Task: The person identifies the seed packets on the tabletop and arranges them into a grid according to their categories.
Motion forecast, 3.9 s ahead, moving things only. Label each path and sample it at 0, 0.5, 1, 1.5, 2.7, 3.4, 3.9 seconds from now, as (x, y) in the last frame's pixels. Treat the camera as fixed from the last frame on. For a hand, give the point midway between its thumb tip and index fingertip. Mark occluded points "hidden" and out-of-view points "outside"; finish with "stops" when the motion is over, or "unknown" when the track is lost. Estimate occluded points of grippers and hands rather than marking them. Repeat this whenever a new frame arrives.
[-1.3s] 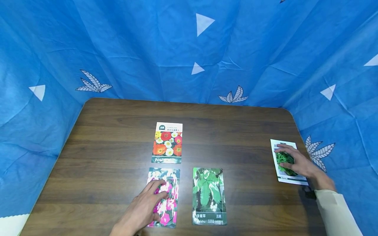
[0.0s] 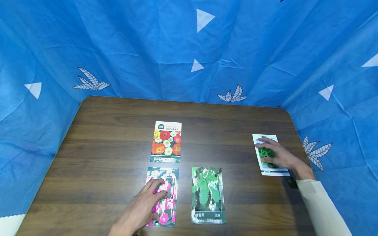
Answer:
white seed packet with green herb picture: (270, 155) (260, 151) (251, 148) (239, 145) (214, 140) (208, 141) (206, 142)
right hand: (260, 155) (249, 150) (239, 147) (228, 144) (202, 140) (196, 141) (194, 142)

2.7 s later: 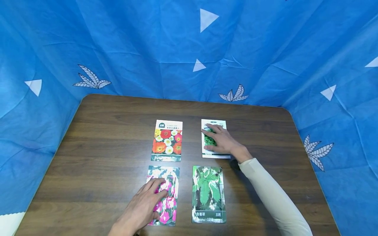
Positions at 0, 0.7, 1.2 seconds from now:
white seed packet with green herb picture: (216, 139) (209, 140) (207, 141)
right hand: (203, 139) (197, 140) (195, 141)

